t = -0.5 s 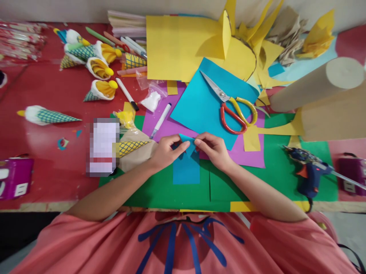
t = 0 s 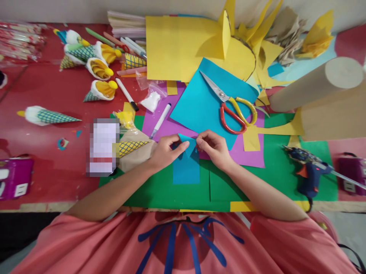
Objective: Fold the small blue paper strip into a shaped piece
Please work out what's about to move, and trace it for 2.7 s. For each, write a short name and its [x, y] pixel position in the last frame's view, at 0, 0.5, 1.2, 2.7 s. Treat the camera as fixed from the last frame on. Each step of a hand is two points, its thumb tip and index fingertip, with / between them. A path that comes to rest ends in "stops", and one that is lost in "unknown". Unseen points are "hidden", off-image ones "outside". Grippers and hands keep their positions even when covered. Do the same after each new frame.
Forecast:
left hand: [189, 142]/[183, 149] [189, 142]/[189, 144] [191, 145]/[188, 149] [185, 138]/[184, 141]

